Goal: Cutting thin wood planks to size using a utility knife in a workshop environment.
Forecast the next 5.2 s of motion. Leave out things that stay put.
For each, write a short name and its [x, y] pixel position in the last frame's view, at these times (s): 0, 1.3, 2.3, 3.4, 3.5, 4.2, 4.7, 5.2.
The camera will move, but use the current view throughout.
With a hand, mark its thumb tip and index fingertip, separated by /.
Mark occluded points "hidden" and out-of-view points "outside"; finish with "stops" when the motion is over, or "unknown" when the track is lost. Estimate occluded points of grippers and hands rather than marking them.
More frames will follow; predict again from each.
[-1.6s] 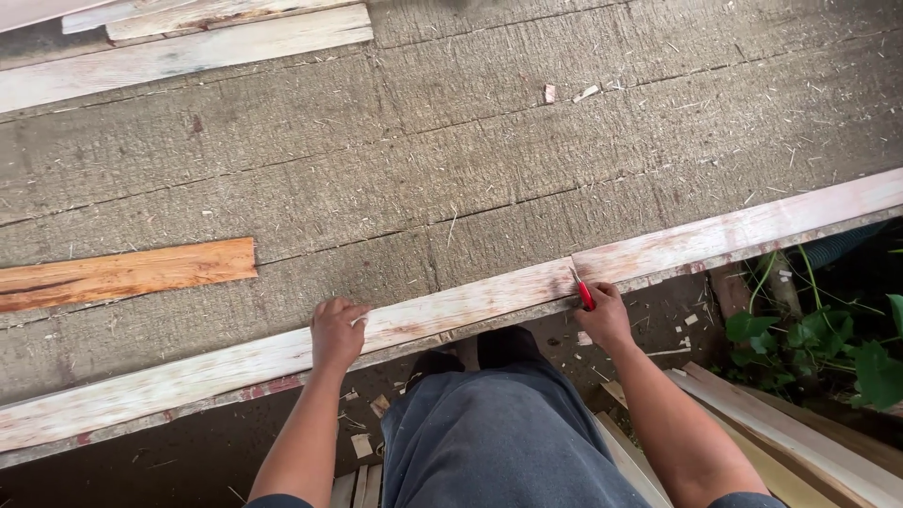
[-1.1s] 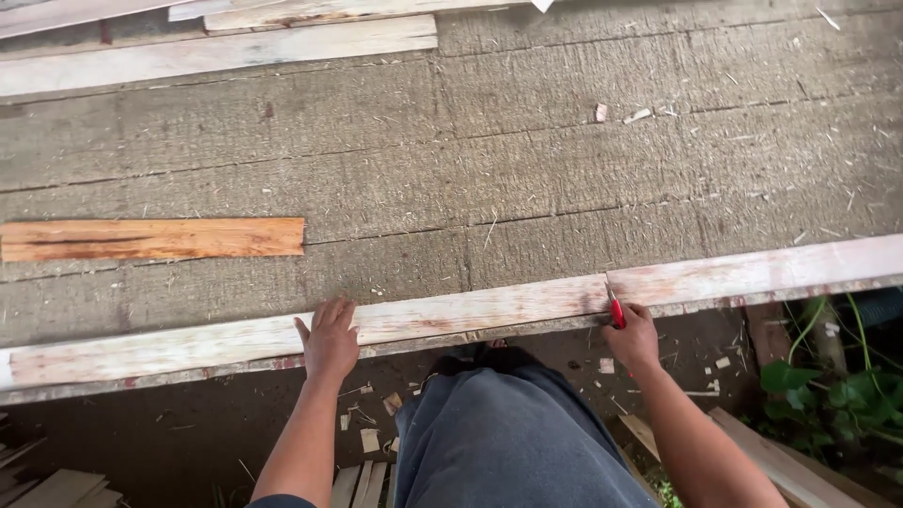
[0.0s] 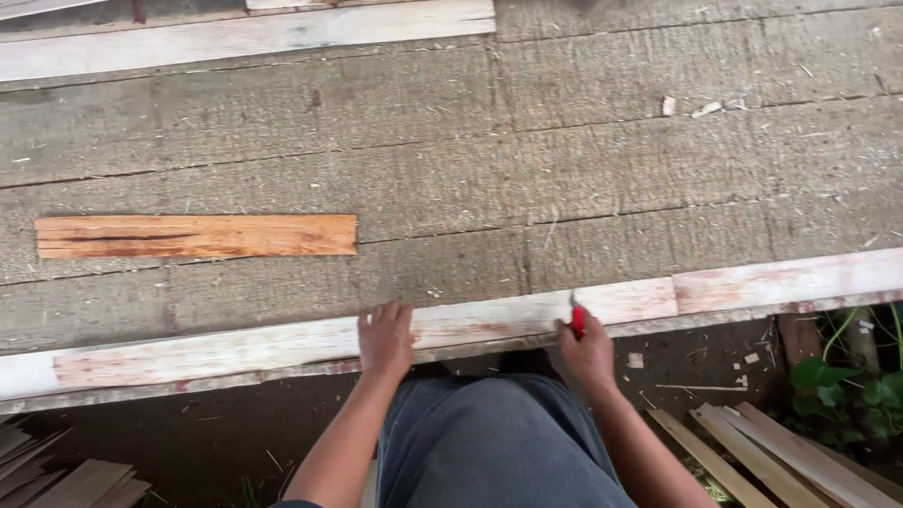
red utility knife: [577, 319] [430, 337] [426, 336] [427, 337] [425, 336] [426, 341] [427, 337] [417, 334]
long pale speckled wood plank: [370, 334] [347, 329] [338, 329] [330, 335] stops
left hand: [410, 338]/[409, 315] [411, 335]/[400, 311] [400, 316]/[402, 312] stops
right hand: [558, 324]/[574, 310] [421, 347]/[432, 346] [417, 346]/[429, 346] [416, 343]/[429, 342] [417, 341]/[429, 341] [411, 345]/[418, 339] stops

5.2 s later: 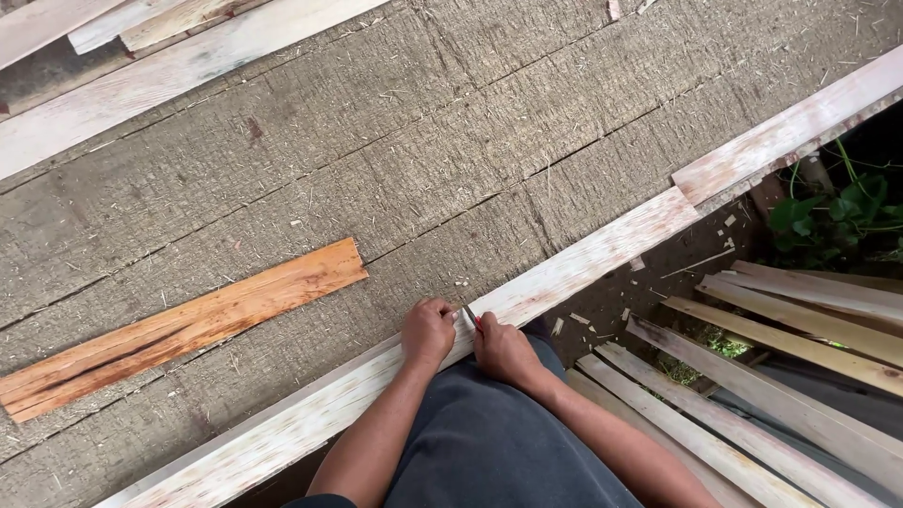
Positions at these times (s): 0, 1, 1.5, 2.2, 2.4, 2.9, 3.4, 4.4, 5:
red utility knife: [477, 325] [477, 329] [485, 345] [493, 360] [493, 355] [485, 325] [473, 269] [410, 166] [427, 194]
long pale speckled wood plank: [399, 367] [396, 359] [402, 353] [394, 359] [390, 357] [330, 274] [321, 212] [331, 201] [324, 205]
left hand: [454, 318]/[452, 319] [453, 316]/[450, 319] [452, 315]/[449, 317] [448, 313]/[446, 316] [441, 309]/[438, 311] [400, 212]/[404, 212] [392, 178]/[381, 149] [395, 186]/[384, 150] [393, 188]/[385, 152]
right hand: [476, 334]/[485, 333] [481, 343]/[487, 343] [492, 358]/[498, 361] [494, 374]/[503, 375] [492, 370]/[503, 371] [488, 336]/[496, 334] [470, 276]/[480, 276] [407, 175]/[415, 181] [410, 182]/[418, 182]

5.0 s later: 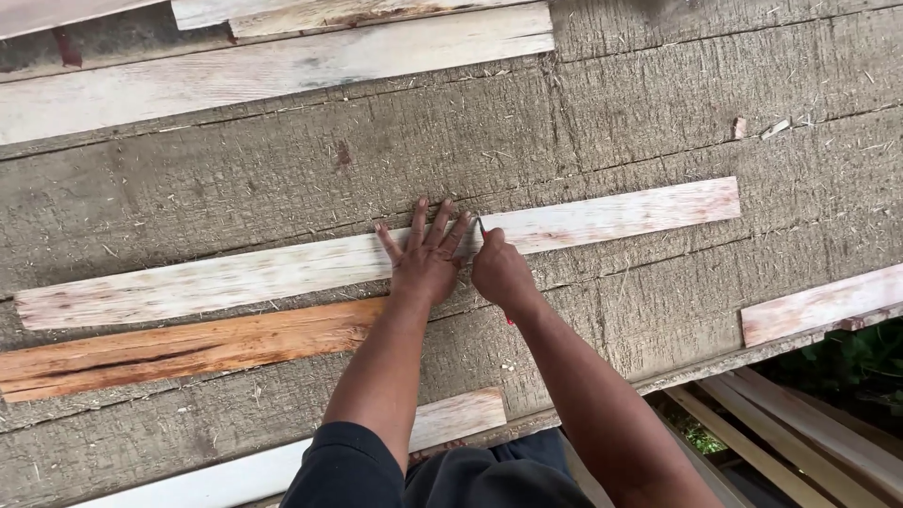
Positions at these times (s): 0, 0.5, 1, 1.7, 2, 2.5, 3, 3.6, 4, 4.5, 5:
red utility knife: [494, 271] [490, 270] [507, 314] [502, 265] [503, 265] [501, 296] [507, 277] [496, 263] [497, 271] [497, 288] [505, 318]
right hand: [480, 255]/[487, 253] [486, 291]/[489, 287] [510, 322]/[510, 318] [489, 249]/[497, 253] [486, 255]/[496, 256] [490, 290]/[495, 288] [493, 263]/[502, 270] [485, 247]/[493, 250] [480, 259]/[489, 259] [486, 279]/[490, 279] [492, 300]/[492, 303]

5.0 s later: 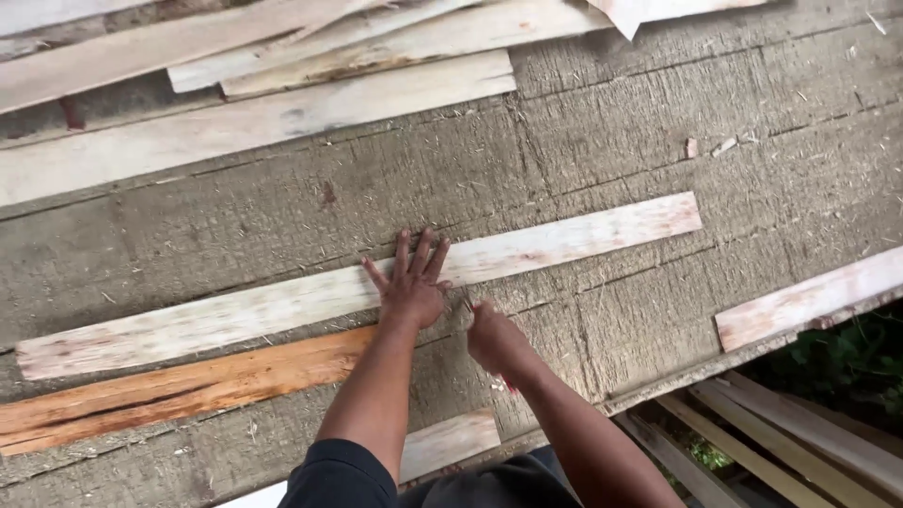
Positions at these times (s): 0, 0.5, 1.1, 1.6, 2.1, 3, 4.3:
red utility knife: [488, 343] [475, 290] [479, 295] [478, 310] [486, 336] [488, 341] [487, 378]
long pale speckled wood plank: [367, 286] [374, 287] [371, 285] [374, 285] [370, 284] [368, 311] [201, 336]
left hand: [446, 277]/[442, 240] [449, 278]/[444, 241] [447, 276]/[442, 239] [443, 276]/[442, 240] [448, 273]/[443, 240] [457, 299]/[455, 283] [455, 335]/[452, 318]
right hand: [475, 326]/[475, 329] [468, 279]/[472, 281] [462, 286]/[470, 287] [468, 300]/[471, 299] [471, 325]/[474, 326] [534, 302]/[508, 304] [482, 343]/[490, 342]

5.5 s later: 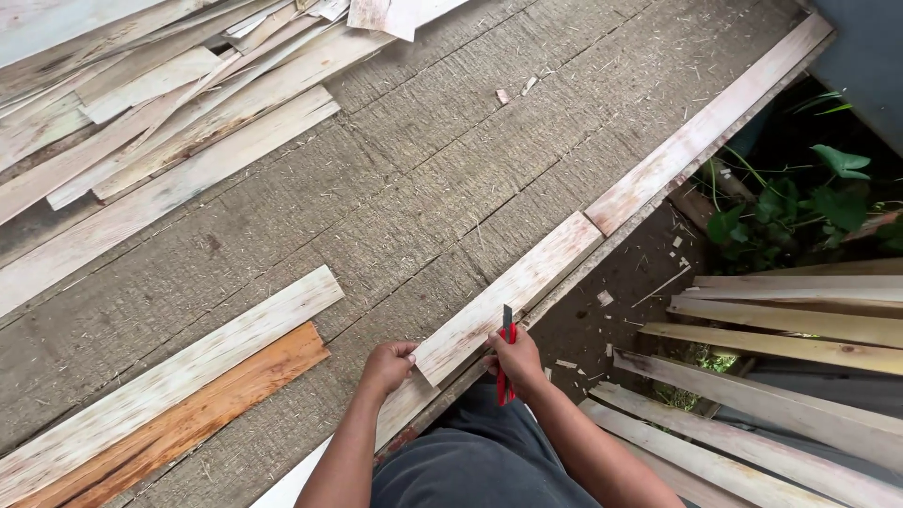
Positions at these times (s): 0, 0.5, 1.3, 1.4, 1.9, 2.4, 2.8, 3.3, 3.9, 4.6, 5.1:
red utility knife: [506, 356] [491, 335] [506, 334] [507, 333] [508, 337] [494, 324] [572, 254] [615, 201] [611, 207] [605, 210] [607, 230]
short pale wood piece with reddish specks: [508, 298] [512, 302] [515, 301] [517, 300] [517, 303] [519, 302] [530, 299] [538, 280] [537, 282] stops
left hand: [412, 361]/[420, 351] [418, 365]/[424, 354] [419, 364]/[423, 357] [419, 368]/[422, 360] [420, 373]/[418, 370] [422, 373]/[422, 370] [451, 351]/[434, 335] [530, 334]/[488, 295] [529, 335]/[488, 299] [533, 329]/[493, 298] [536, 340]/[487, 315]
right hand: [491, 334]/[495, 336] [484, 343]/[485, 323] [482, 334]/[474, 313] [484, 334]/[476, 312] [484, 335]/[479, 312] [487, 334]/[481, 311] [569, 264]/[563, 243] [617, 207]/[592, 195] [611, 219]/[592, 203] [612, 218]/[593, 209] [606, 236]/[578, 220]

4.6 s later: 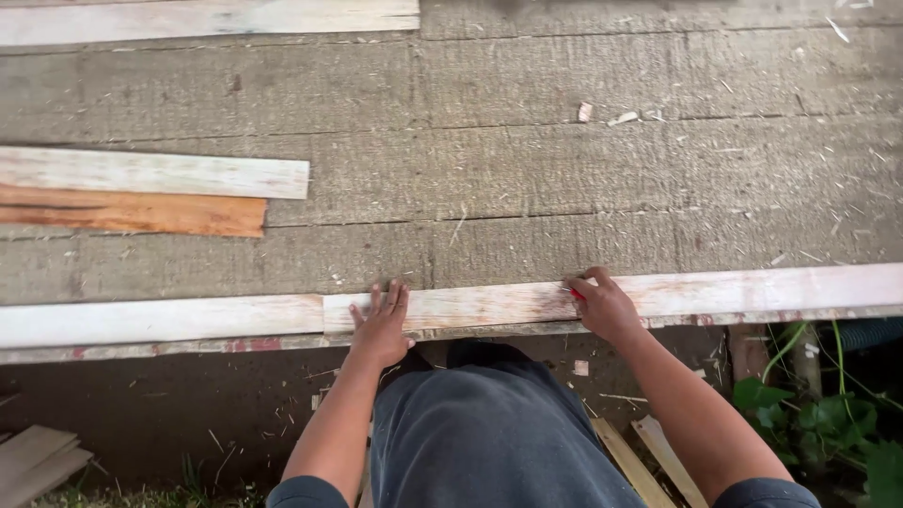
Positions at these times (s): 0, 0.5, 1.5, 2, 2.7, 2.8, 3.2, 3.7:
red utility knife: [578, 294] [548, 312] [462, 320] [459, 318] stops
short pale wood piece with reddish specks: [451, 306] [443, 310] [438, 305] [434, 304] stops
left hand: [411, 339]/[404, 288] [396, 350]/[380, 298] [319, 313]/[318, 297] [313, 310]/[311, 298] [315, 289]/[320, 288] [314, 288]/[319, 287] [318, 285]/[322, 281] [321, 283]/[327, 285]
right hand: [578, 306]/[568, 284] [542, 317]/[532, 283] [441, 321]/[439, 297] [436, 318]/[433, 295] stops

